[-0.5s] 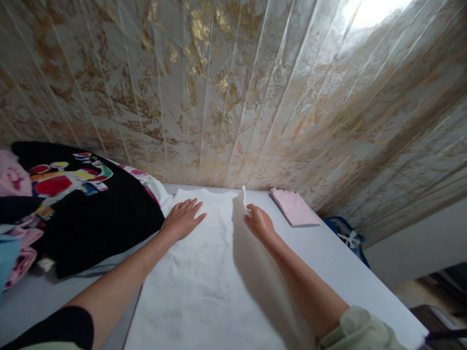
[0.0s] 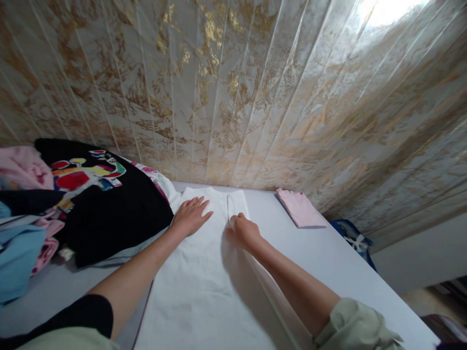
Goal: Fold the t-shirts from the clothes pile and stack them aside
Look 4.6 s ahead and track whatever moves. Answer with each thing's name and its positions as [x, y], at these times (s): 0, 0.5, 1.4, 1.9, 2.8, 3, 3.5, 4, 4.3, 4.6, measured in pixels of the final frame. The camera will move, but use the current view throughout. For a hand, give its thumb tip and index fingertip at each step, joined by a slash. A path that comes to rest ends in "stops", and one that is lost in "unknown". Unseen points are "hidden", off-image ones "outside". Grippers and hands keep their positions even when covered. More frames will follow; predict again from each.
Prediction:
white t-shirt: [209, 267] [212, 287] [211, 287] [209, 284] [210, 279] [211, 277] [223, 267] [226, 257] [225, 261] [225, 262]
left hand: [212, 213]/[209, 201] [213, 213]/[209, 202] [213, 213]/[209, 202] [185, 206]/[186, 204] [184, 214]/[184, 205] [188, 212]/[187, 203] [247, 210]/[249, 204] [246, 201]/[247, 195] stops
right hand: [231, 230]/[233, 226] [270, 294]/[262, 282] [233, 245]/[238, 227] [234, 245]/[238, 227] [236, 241]/[239, 223] [245, 287]/[244, 255] [248, 241]/[249, 224] [247, 239]/[249, 223] [247, 220]/[248, 208] [260, 271]/[257, 246]

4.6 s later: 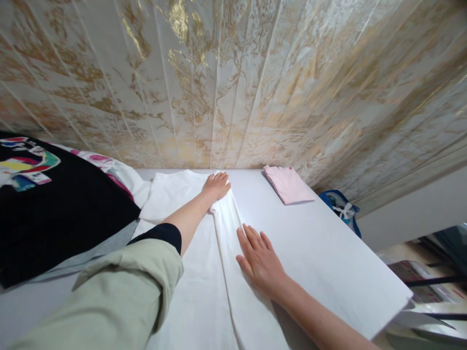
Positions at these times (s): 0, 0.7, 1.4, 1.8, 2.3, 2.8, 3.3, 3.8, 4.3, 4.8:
white t-shirt: [201, 253] [189, 294] [194, 281] [190, 289] [179, 280] [198, 277] [208, 277] [208, 278] [210, 282] [209, 284]
right hand: [240, 256]/[238, 231] outside/[246, 301] [223, 253]/[221, 232] [208, 241]/[207, 227] [135, 222]/[147, 208] [184, 198]/[186, 195] [203, 207]/[199, 195] [209, 204]/[206, 200] [212, 211]/[209, 211] [207, 214]/[207, 214]

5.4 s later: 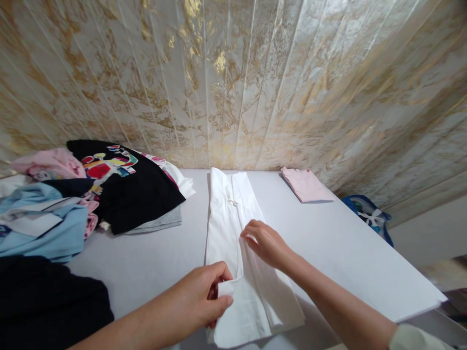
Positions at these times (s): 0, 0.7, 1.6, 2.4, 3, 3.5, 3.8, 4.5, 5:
white t-shirt: [239, 255] [245, 257] [235, 233] stops
left hand: [232, 302]/[231, 297] [254, 321]/[254, 319] [224, 209]/[227, 198] [225, 209]/[230, 208] stops
right hand: [248, 237]/[242, 239] [266, 342]/[248, 345] [233, 211]/[231, 198] [238, 210]/[232, 207] stops

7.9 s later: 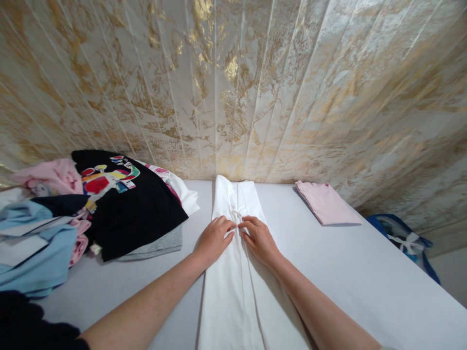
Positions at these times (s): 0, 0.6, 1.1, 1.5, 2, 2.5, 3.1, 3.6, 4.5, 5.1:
left hand: [232, 232]/[236, 231] [232, 232]/[236, 230] [232, 232]/[236, 230] [232, 232]/[237, 230] [230, 229]/[236, 230] [222, 227]/[227, 220] [222, 227]/[227, 220] [222, 227]/[226, 220] [225, 228]/[229, 219] [235, 236]/[239, 222]
right hand: [244, 232]/[237, 228] [244, 232]/[238, 229] [244, 233]/[239, 231] [244, 232]/[240, 233] [245, 229]/[238, 225] [236, 216]/[237, 216] [237, 214]/[238, 215] [238, 213]/[238, 214] [241, 212]/[241, 212] [241, 215]/[240, 215]

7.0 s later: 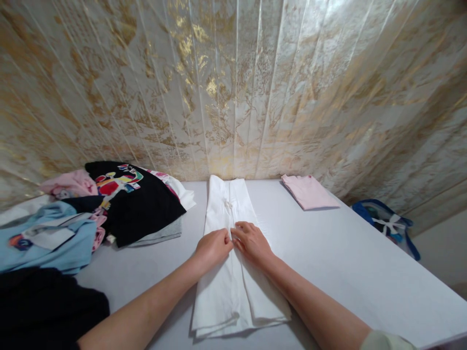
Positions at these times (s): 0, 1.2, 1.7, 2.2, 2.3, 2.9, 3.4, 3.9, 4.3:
left hand: [229, 242]/[227, 247] [224, 228]/[230, 220] [225, 231]/[229, 218] [226, 230]/[229, 219] [226, 230]/[230, 219] [224, 229]/[231, 221] [229, 239]/[235, 244] [232, 316]/[234, 310] [234, 321]/[232, 320]
right hand: [236, 240]/[229, 233] [238, 232]/[238, 232] [237, 226]/[237, 227] [233, 208]/[234, 206] [232, 206]/[232, 204] [237, 219]/[228, 216] [250, 255]/[233, 248] [249, 256]/[235, 251] [250, 318]/[246, 304]

